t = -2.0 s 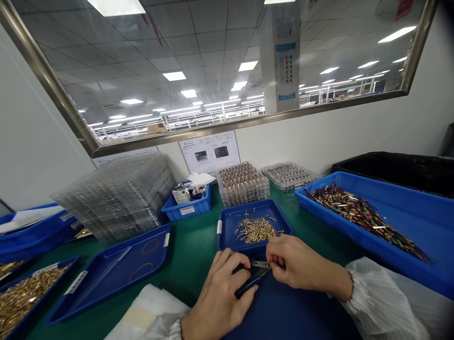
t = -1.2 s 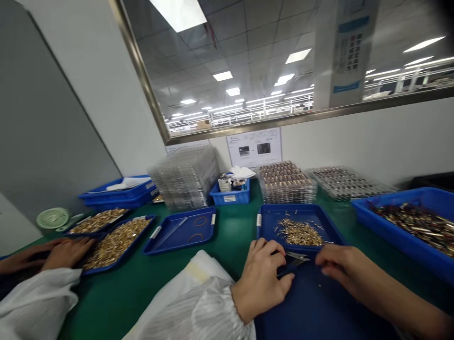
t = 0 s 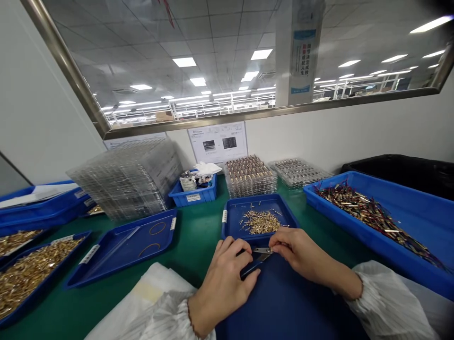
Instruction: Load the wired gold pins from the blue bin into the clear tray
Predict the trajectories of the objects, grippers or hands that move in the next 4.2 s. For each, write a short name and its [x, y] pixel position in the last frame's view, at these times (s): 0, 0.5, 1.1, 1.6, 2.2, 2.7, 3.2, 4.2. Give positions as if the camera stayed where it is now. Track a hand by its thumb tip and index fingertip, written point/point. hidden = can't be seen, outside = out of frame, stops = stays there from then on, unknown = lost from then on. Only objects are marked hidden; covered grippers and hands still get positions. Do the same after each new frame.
left hand: [256, 269]/[256, 269] [257, 266]/[257, 264] [259, 276]/[260, 277] [254, 267]/[254, 268] [257, 271]/[256, 271] [258, 270]/[256, 270] [257, 268]/[258, 268] [260, 275]/[259, 273]
right hand: [278, 246]/[272, 253] [280, 241]/[280, 248] [282, 257]/[283, 263] [302, 248]/[296, 254] [285, 247]/[277, 252] [279, 246]/[275, 254] [283, 248]/[280, 255] [279, 248]/[279, 254]

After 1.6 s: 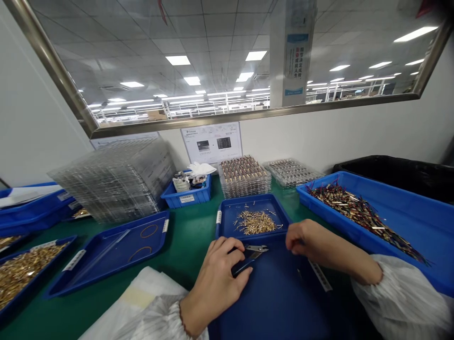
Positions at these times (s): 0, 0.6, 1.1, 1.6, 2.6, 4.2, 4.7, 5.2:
blue-handled cutting pliers: [250, 255] [252, 258] [252, 257] [252, 257] [254, 264] hidden hidden hidden
small blue tray with one label: [253, 219] [253, 219] [253, 219] [253, 219] [253, 219] hidden [42, 230] outside
small heap of gold pins: [256, 222] [256, 222] [256, 222] [256, 222] [256, 222] hidden [22, 259] outside
left hand: [248, 267]/[248, 268] [251, 271]/[249, 271] [252, 271]/[250, 271] [251, 269]/[252, 268] [253, 275]/[253, 274] [166, 301]/[176, 287] unknown
right hand: [295, 246]/[289, 253] [278, 246]/[271, 251] [272, 246]/[268, 254] [276, 247]/[274, 254] [273, 248]/[273, 253] unknown

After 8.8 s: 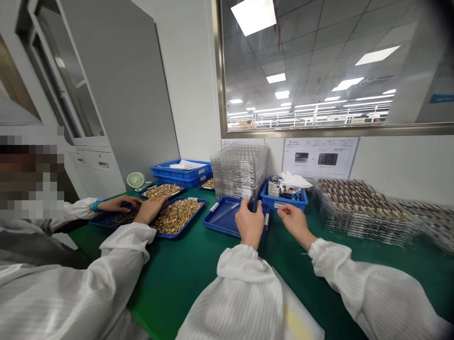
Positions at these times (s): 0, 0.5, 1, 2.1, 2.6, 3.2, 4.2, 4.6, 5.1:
blue-handled cutting pliers: [253, 202] [241, 197] hidden [383, 285] [384, 290] [404, 281] [391, 286] [393, 287] [386, 288]
orange rubber band: hidden hidden [319, 219] [405, 301] [394, 303] [428, 297] [406, 314] stops
left hand: [264, 206]/[258, 207] [247, 197]/[247, 207] unknown
right hand: [283, 214]/[282, 213] [247, 219]/[249, 221] [327, 214]/[329, 213] [414, 322]/[400, 292] [443, 324]/[416, 315] outside/[431, 332] [419, 319]/[423, 300] [430, 310]/[427, 302] [449, 317]/[432, 312]

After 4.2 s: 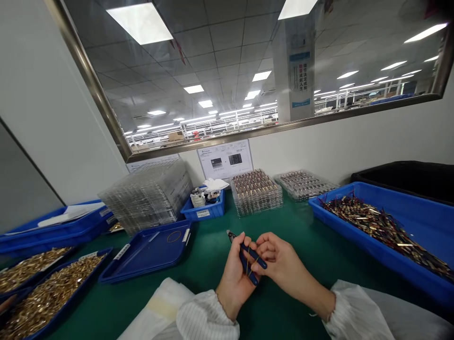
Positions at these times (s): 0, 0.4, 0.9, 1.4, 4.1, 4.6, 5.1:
white fabric glove: [216, 185] [216, 185] [216, 185] [216, 185] [212, 185] [232, 223] [258, 249]
right hand: [253, 267]/[257, 252] [262, 256]/[260, 251] [267, 254]/[261, 256] [266, 257]/[262, 263] [215, 180]/[217, 179] [245, 209]/[245, 206] [280, 273]/[273, 254]

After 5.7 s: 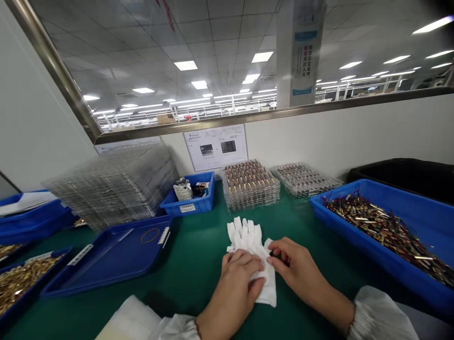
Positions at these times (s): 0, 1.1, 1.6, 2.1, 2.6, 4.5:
white fabric glove: [252, 255] [254, 254] [256, 252] [255, 249] [255, 253] [232, 245]
left hand: [261, 280]/[271, 274] [277, 310]/[273, 333] [281, 311]/[284, 329] [269, 285]/[276, 297] [270, 289]/[280, 268] [233, 244]/[244, 233]
right hand: [273, 259]/[269, 253] [273, 300]/[269, 299] [273, 296]/[272, 296] [275, 273]/[272, 279] [277, 254]/[272, 261] [236, 289]/[226, 295]

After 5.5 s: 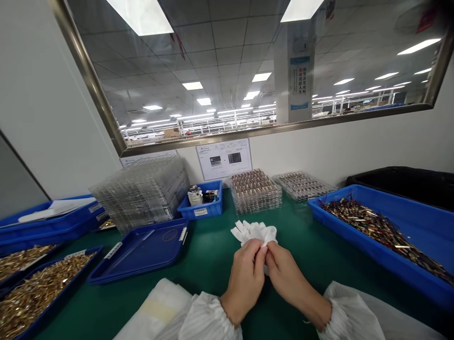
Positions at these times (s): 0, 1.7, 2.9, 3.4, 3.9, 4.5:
white fabric glove: [243, 232] [266, 232] [237, 238] hidden hidden hidden
left hand: [265, 248]/[270, 258] [271, 256]/[277, 258] [233, 225]/[238, 218] [238, 213]/[246, 211] [221, 217]/[235, 209] [209, 215]/[205, 205]

